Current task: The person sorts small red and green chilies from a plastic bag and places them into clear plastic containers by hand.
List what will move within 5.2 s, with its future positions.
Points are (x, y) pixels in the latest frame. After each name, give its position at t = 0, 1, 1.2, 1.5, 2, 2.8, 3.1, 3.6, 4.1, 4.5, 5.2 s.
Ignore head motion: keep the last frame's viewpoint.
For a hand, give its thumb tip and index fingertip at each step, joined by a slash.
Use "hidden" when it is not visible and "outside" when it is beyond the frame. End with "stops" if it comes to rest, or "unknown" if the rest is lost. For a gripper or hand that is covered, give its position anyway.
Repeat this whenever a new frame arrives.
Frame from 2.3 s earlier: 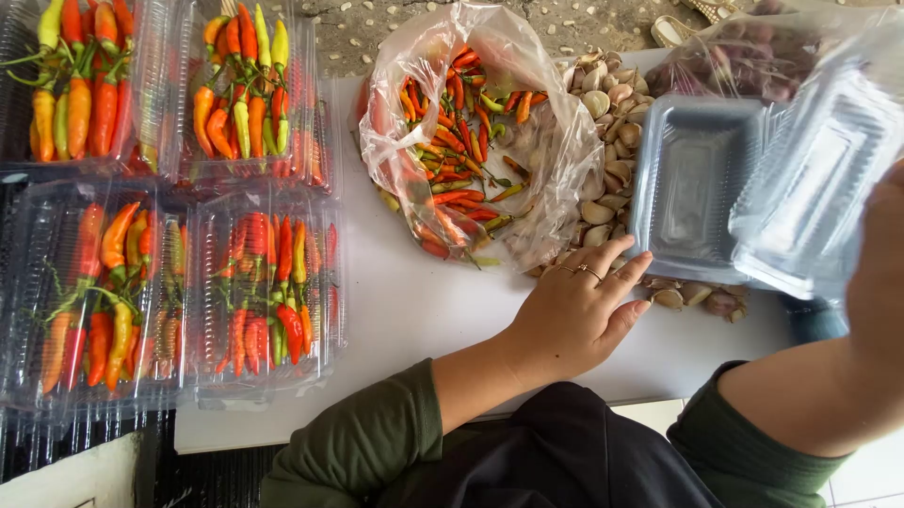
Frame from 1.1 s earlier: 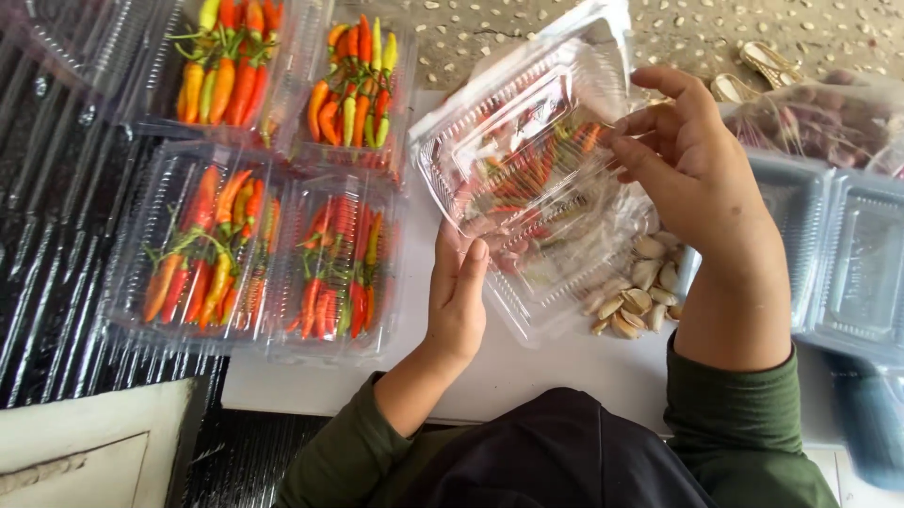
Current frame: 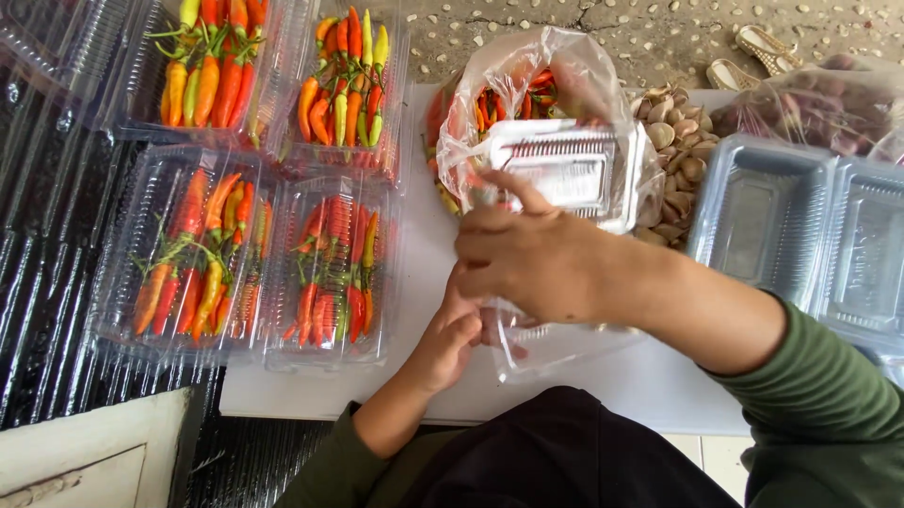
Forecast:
clear plastic clamshell container: (561, 251) (515, 299) (511, 299) (510, 297) (511, 299) (516, 297) (511, 298) (506, 294) (500, 286) stops
left hand: (474, 318)/(488, 254) (474, 335)/(451, 270) (472, 333)/(447, 269) (474, 333)/(447, 269) (473, 335)/(449, 270) (468, 332)/(451, 269) (466, 330)/(452, 270) (461, 328)/(446, 267) (457, 320)/(446, 266) (455, 322)/(444, 269) (446, 322)/(444, 266)
right hand: (509, 299)/(475, 308) (548, 117)/(526, 108) (542, 102)/(536, 101) (536, 100)/(536, 92) (543, 126)/(550, 124) (530, 185)/(525, 155) (541, 154)/(542, 147) (574, 143)/(558, 133) (550, 303)/(510, 295) (490, 316)/(481, 315) (519, 304)/(525, 307)

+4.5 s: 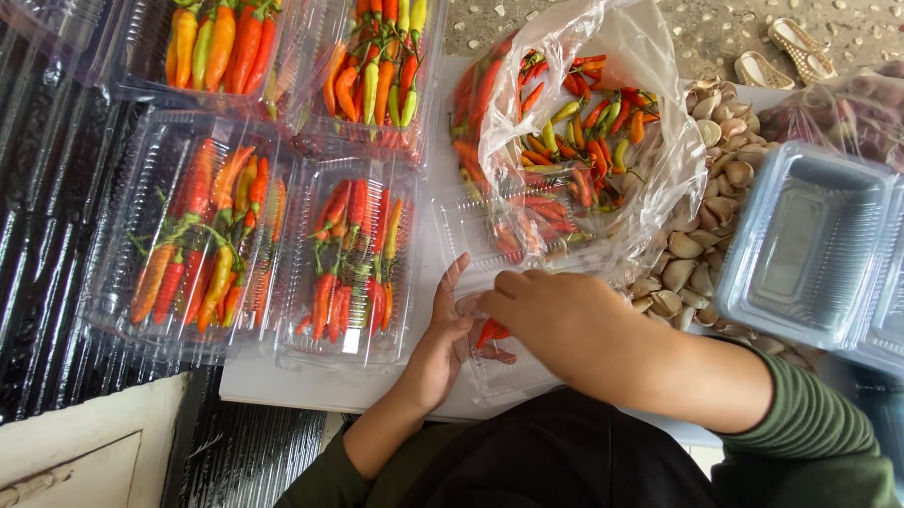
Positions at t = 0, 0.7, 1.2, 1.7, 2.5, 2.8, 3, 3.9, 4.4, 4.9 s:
small red-orange chili: (489, 333) (489, 327) (488, 321) (483, 318) (484, 328) (492, 315) (493, 307) stops
slender orange chili: hidden (525, 321) (522, 303) (522, 300) (493, 343) (495, 341) (497, 340) (500, 326) (495, 318) (486, 319)
orange chili with curved stem: hidden (519, 341) (521, 337) (519, 334) (511, 348) (509, 348) (513, 347) (513, 346) (522, 340) (489, 338)
right hand: (516, 318)/(508, 316) (546, 306)/(553, 310) (544, 295)/(552, 306) (584, 292)/(582, 307) (498, 305)/(517, 311) (510, 307)/(529, 312) (513, 302)/(528, 306) (517, 325)/(536, 317) (537, 344)/(546, 331) (510, 321)/(526, 334)

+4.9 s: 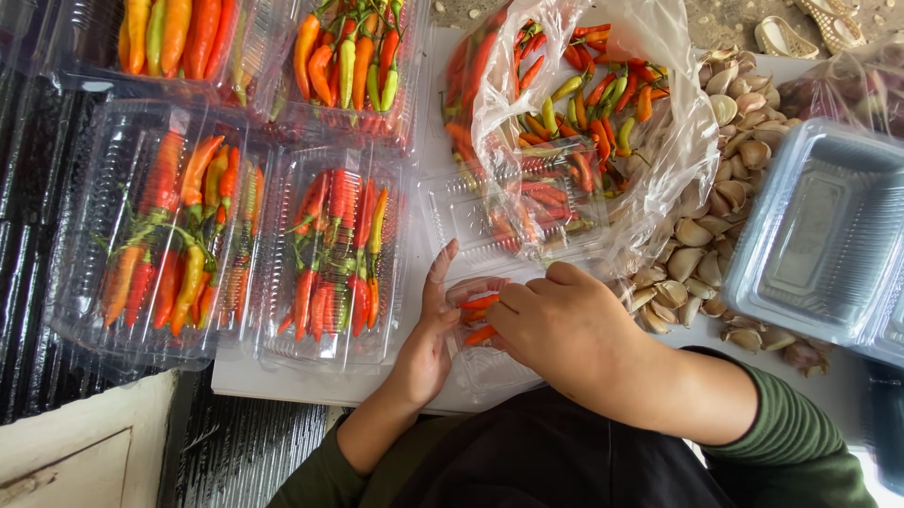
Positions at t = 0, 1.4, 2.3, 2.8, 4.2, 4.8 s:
right hand: (503, 317)/(520, 330) (591, 183)/(591, 151) (642, 170)/(647, 141) (539, 250)/(516, 226) (546, 216)/(547, 224) (510, 338)/(510, 329)

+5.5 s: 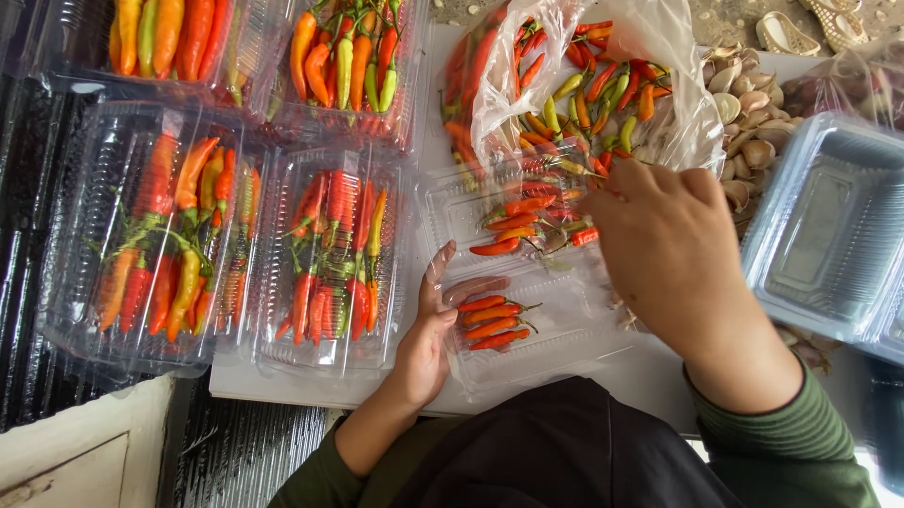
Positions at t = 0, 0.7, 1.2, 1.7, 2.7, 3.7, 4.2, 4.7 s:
small orange chili: (585, 236) (580, 267) (515, 352) (508, 356) (498, 352) (495, 349) stops
red-orange chili with thick stem: (527, 205) (529, 206) (528, 206) (529, 206) (533, 204) (526, 334) (522, 350) (506, 358)
right hand: (605, 224)/(587, 212) (571, 272)/(561, 246) (526, 361)/(517, 354) (523, 359)/(530, 347) (529, 225)/(503, 199) (539, 333)/(536, 329) (551, 352)/(555, 347) (541, 366)/(541, 360)

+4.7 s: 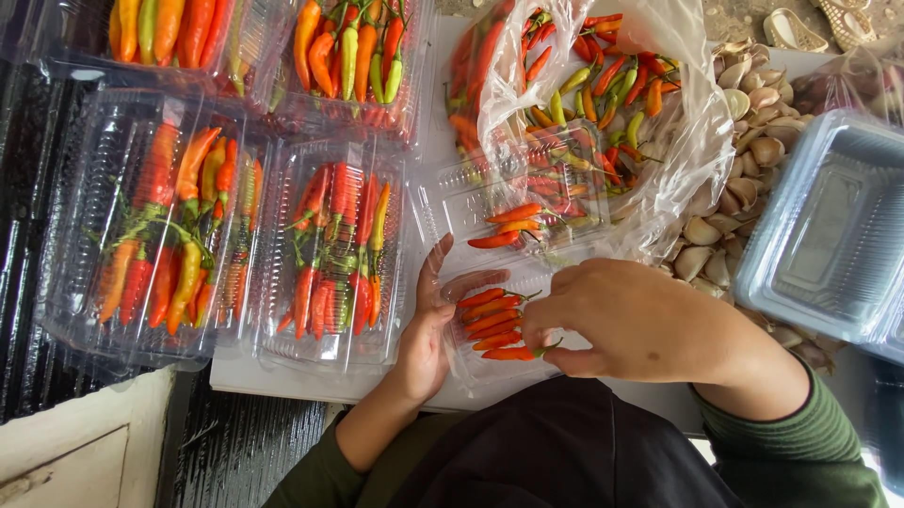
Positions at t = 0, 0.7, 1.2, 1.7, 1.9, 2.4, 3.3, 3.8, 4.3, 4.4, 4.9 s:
red-orange chili with long stem: (516, 213) (517, 214) (529, 219) (559, 279) (558, 279) (546, 283) (557, 279) stops
orange chili with thin stem: (518, 226) (522, 227) (525, 232) (524, 228) (525, 228) (523, 227) (558, 266) (578, 288) (572, 297) (575, 295) (577, 281)
right hand: (544, 363)/(544, 357) (533, 310)/(520, 306) (551, 224)/(543, 206) (580, 286)/(578, 281) (557, 288)/(560, 276) (554, 274)/(552, 286) (559, 249)/(553, 242) (601, 288)/(602, 289) (577, 311)/(573, 292) (574, 304)/(580, 291) (574, 292)/(582, 279)

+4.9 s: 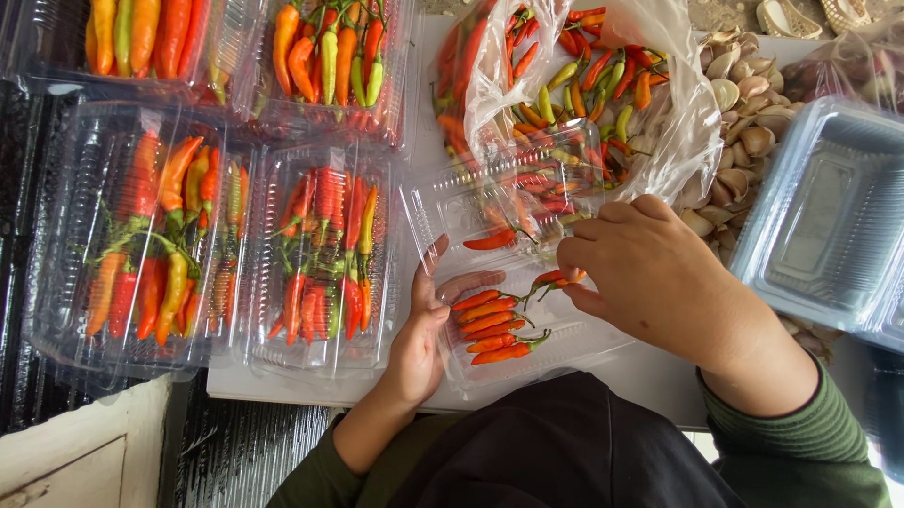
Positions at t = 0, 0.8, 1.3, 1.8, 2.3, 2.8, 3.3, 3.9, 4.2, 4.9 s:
clear plastic clamshell container: (510, 260) (513, 262) (511, 261) (508, 260) (508, 258) (511, 275) (512, 281) (515, 275) stops
curved red chili: (490, 241) (522, 249) (547, 279) (566, 303) (562, 291) (562, 295) stops
handful of red and green chilies: hidden hidden hidden hidden (608, 68) (608, 68) (593, 47) (602, 73) (595, 77) (637, 73)
right hand: (566, 290)/(575, 277) (553, 256)/(557, 244) (563, 301)/(565, 298) (575, 319)/(578, 295) (575, 300)/(584, 282) (726, 115)/(729, 113) (620, 72)/(606, 55) (613, 127)/(591, 64) (600, 128)/(592, 45) (629, 123)/(620, 77)

